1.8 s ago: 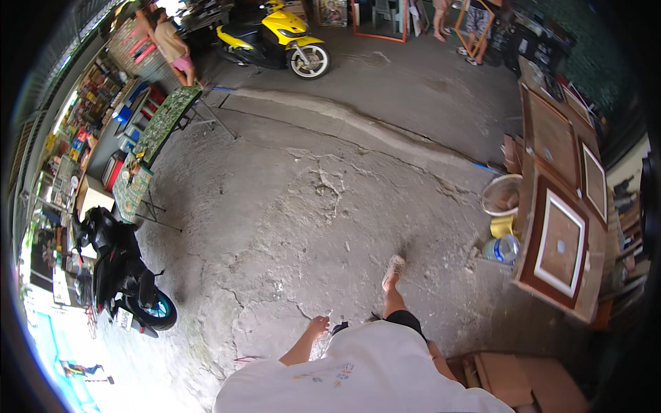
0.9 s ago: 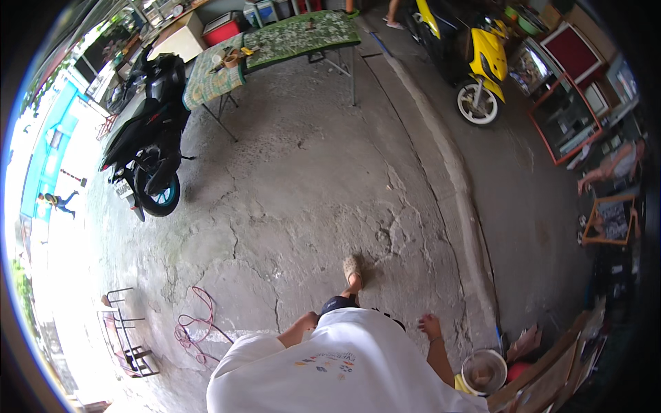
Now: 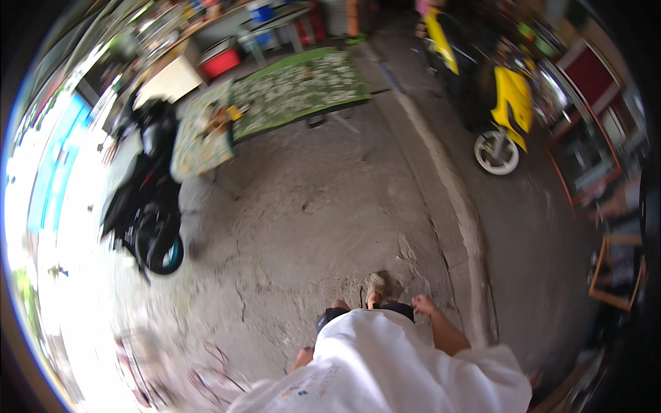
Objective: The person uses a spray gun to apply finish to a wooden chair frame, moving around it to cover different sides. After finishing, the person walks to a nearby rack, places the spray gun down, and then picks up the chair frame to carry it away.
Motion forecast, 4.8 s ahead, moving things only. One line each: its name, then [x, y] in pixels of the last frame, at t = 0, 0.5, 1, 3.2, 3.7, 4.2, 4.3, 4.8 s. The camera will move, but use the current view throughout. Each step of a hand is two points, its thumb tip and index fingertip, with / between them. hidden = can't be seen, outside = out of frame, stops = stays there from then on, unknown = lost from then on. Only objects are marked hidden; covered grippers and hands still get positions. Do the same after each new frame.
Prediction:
left hand: [321, 346]/[317, 345] [328, 232]/[327, 237] [348, 165]/[348, 168] unknown
right hand: [414, 297]/[416, 302] [395, 231]/[396, 236] [371, 328]/[362, 333] [311, 332]/[312, 325] [317, 328]/[318, 320] [295, 384]/[298, 376] [293, 391]/[295, 384] [302, 360]/[305, 352]

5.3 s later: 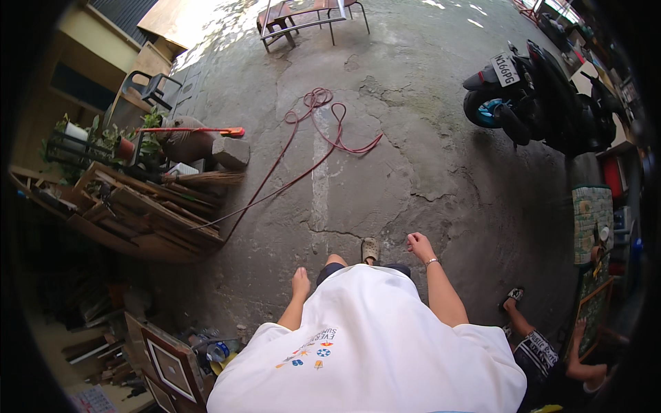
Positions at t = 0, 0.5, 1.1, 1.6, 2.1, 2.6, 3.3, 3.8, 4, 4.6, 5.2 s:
left hand: [303, 267]/[305, 272] [330, 222]/[327, 231] [365, 104]/[361, 111] [378, 80]/[379, 88] [374, 71]/[377, 76] [348, 48]/[353, 50] [346, 33]/[348, 38] [327, 37]/[332, 47] [316, 38]/[323, 47] [305, 41]/[313, 47] [302, 39]/[310, 44]
right hand: [408, 236]/[407, 238] [432, 223]/[432, 230] [449, 154]/[448, 160] [461, 67]/[462, 71] [431, 22]/[433, 28] outside outside outside outside outside outside

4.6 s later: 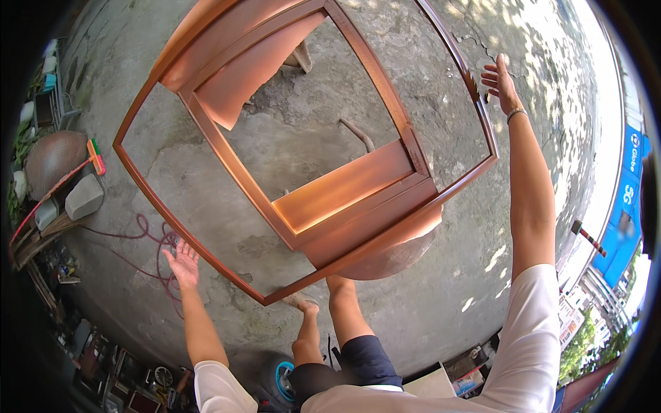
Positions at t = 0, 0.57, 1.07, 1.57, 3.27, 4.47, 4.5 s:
large brown wooden frame: [308, 126] [281, 138] [278, 136] [228, 160] outside [437, 412] [437, 412]
left hand: [161, 248]/[184, 235] [156, 248]/[179, 232] [144, 250]/[167, 229] [125, 294]/[144, 266] outside [493, 392]/[485, 388] [491, 393]/[483, 388]
right hand: [500, 54]/[483, 65] [471, 27]/[454, 40] [470, 14]/[453, 31] outside outside outside outside

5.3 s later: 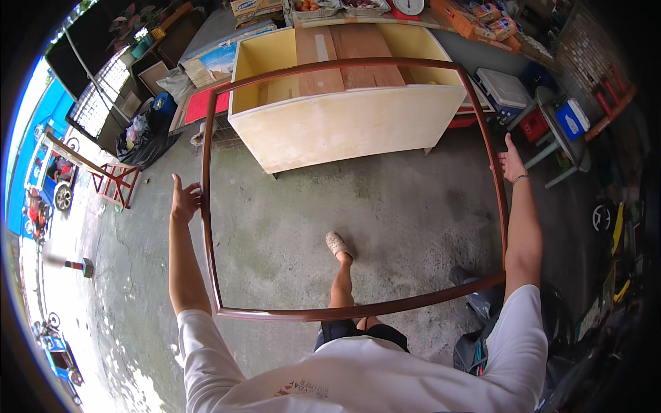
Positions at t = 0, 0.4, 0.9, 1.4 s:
large brown wooden frame: [353, 181] [353, 107] [351, 83] [348, 77]
left hand: [174, 173]/[202, 184] [214, 103]/[234, 116] [229, 85]/[245, 97] [229, 80]/[244, 92]
right hand: [507, 131]/[493, 156] [473, 85]/[465, 106] [459, 69]/[453, 88] [451, 60]/[445, 77]

